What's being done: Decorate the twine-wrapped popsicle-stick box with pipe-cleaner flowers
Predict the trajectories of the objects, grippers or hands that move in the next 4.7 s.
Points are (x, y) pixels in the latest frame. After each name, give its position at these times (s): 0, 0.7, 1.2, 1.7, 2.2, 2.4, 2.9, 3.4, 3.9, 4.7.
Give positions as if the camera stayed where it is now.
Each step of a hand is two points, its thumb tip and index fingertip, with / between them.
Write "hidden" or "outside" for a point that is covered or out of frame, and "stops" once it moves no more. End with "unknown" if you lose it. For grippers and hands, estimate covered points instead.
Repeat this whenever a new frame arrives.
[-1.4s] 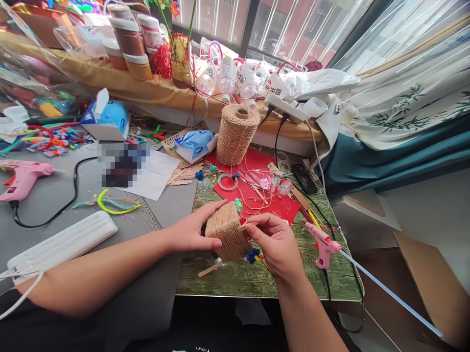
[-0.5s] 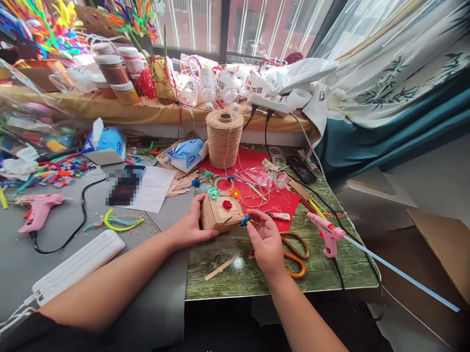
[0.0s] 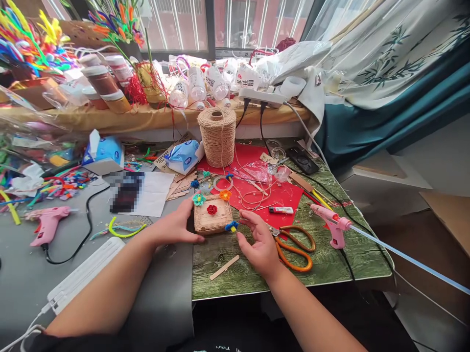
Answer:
left hand: (203, 237)/(203, 196) (204, 233)/(205, 232) (203, 233)/(206, 231) (201, 231)/(209, 231) (200, 230)/(206, 232) (200, 232)/(205, 227) (196, 230)/(203, 229) (201, 231)/(204, 231) (202, 232)/(204, 225) (208, 231)/(196, 188)
right hand: (240, 234)/(243, 214) (225, 236)/(230, 210) (227, 229)/(223, 211) (226, 229)/(222, 212) (228, 229)/(222, 212) (228, 230)/(223, 213) (230, 229)/(224, 213) (230, 231)/(224, 213) (231, 231)/(227, 213) (231, 237)/(240, 211)

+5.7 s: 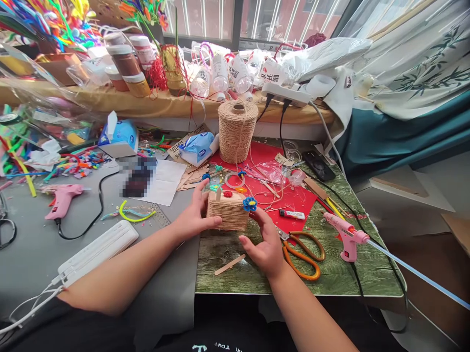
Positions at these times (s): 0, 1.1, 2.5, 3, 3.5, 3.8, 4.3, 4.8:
twine-wrapped box with flowers: (228, 209) (223, 207) (223, 196) stops
wooden popsicle stick: hidden (280, 229) hidden (276, 210) stops
wooden popsicle stick: hidden hidden (187, 174) (224, 198) (255, 235) (252, 239) (332, 263) (330, 258)
wooden popsicle stick: hidden hidden hidden hidden hidden hidden (193, 182) (186, 162)
left hand: (221, 219)/(209, 180) (219, 233)/(206, 183) (182, 177)/(182, 179) (223, 213)/(215, 220) (252, 240)/(251, 245) (246, 248)/(242, 251) (187, 185)/(185, 183) (189, 168)/(185, 175)
right hand: (244, 235)/(256, 210) (292, 222)/(294, 226) (248, 234)/(243, 227) (289, 205)/(292, 194) (309, 261)/(301, 242) (302, 256)/(298, 238) (324, 260)/(329, 257) (324, 257)/(331, 254)

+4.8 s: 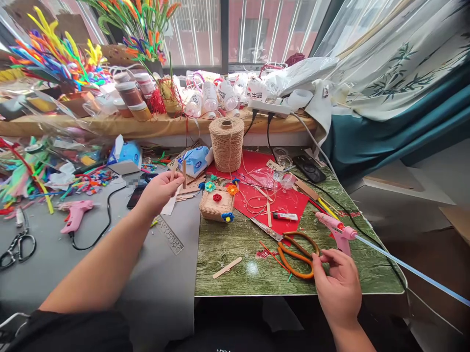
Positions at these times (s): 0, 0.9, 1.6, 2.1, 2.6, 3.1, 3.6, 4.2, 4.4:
wooden popsicle stick: (322, 256) (256, 240) (258, 236) (257, 233) (252, 241) (254, 253) (253, 246) (240, 238) (241, 239)
wooden popsicle stick: (184, 174) (251, 234) (253, 242) (247, 248) (221, 267) (222, 268) (236, 242) (222, 238) (223, 238)
left hand: (186, 179)/(183, 186) (254, 239)/(258, 256) (254, 240)/(256, 255) (256, 243)/(260, 254) (256, 246)/(261, 258) (260, 250)/(261, 252) (242, 242)/(241, 248) (214, 234)/(217, 234) (214, 238)/(215, 236)
right hand: (316, 255)/(323, 252) (259, 243)/(264, 251) (260, 238)/(261, 239) (249, 260)/(264, 224) (249, 262)/(260, 224) (247, 272)/(261, 234) (249, 263)/(257, 231) (242, 257)/(236, 246) (245, 254)/(234, 244)

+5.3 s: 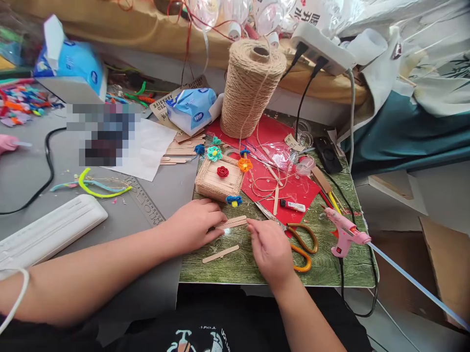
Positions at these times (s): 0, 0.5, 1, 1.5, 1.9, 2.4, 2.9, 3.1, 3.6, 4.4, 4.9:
wooden popsicle stick: (276, 200) (276, 200) (276, 200) (276, 200) (276, 195) (259, 231) (233, 234) (233, 237) (243, 228) (252, 225) (276, 208)
wooden popsicle stick: (236, 224) (233, 227) (231, 226) (238, 229) (238, 235) stops
wooden popsicle stick: (235, 219) (230, 223) (227, 221) (229, 223) (236, 219) (239, 217) (241, 224) (240, 225) (243, 226) hidden hidden
left hand: (223, 231)/(223, 225) (224, 228)/(224, 226) (224, 225)/(223, 224) (223, 225)/(225, 223) (224, 220)/(225, 221) (226, 227)/(224, 227) (229, 238)/(228, 237) (232, 239)/(226, 238) (229, 233)/(226, 238) (224, 229)/(220, 229) (225, 225)/(225, 224)
right hand: (247, 231)/(239, 224) (239, 228)/(233, 222) (238, 224)/(234, 220) (237, 227)/(235, 227) (276, 197)/(277, 200) (264, 225)/(261, 228) (235, 239)/(231, 234) (232, 241)/(228, 238) (232, 233)/(231, 232) (258, 228)/(255, 235) (282, 210)/(276, 217)

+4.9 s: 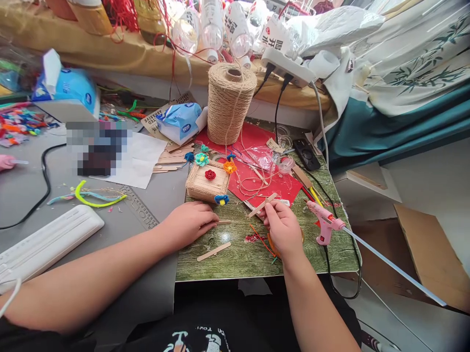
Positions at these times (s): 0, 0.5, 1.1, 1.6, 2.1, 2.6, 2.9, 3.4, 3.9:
wooden popsicle stick: (262, 204) (233, 223) (254, 198) (260, 201) stops
wooden popsicle stick: (222, 222) (222, 222) (222, 222) (217, 221) (215, 224) (215, 226) (212, 224) (215, 224) (217, 226)
wooden popsicle stick: hidden hidden (230, 225) (215, 219) (215, 223) (214, 222) (214, 220) (216, 222) (219, 222)
left hand: (216, 223)/(217, 223) (220, 236)/(223, 232) (217, 228)/(218, 229) (209, 220)/(204, 221) (209, 225)/(204, 224) (207, 225)/(206, 220) (206, 226)/(208, 221) (205, 224)/(205, 225) (208, 226)/(208, 226)
right hand: (265, 204)/(261, 211) (232, 224)/(230, 233) (251, 214)/(248, 202) (230, 227)/(224, 216) (225, 225)/(223, 228) (226, 224)/(222, 223) (225, 226)/(220, 221) (225, 227)/(221, 228) (227, 227)/(222, 228)

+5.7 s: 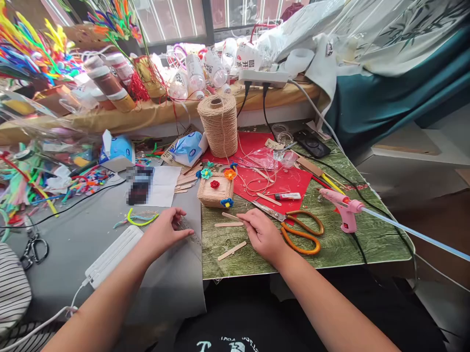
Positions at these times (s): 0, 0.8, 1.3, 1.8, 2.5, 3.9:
wooden popsicle stick: (233, 217) (243, 222) (241, 230) (244, 229) (260, 223) (250, 221)
clear plastic ruler: (190, 235) (230, 250) (228, 251) (237, 253) (253, 259) (247, 256)
left hand: (196, 230)/(185, 216) (244, 222)/(239, 221) (244, 224)/(238, 223) (245, 224)/(239, 220) (249, 254)/(256, 244) (243, 251)/(249, 236)
right hand: (247, 223)/(236, 217) (239, 232)/(241, 234) (239, 230)/(243, 234) (242, 231)/(246, 234) (263, 230)/(260, 222) (256, 235)/(248, 224)

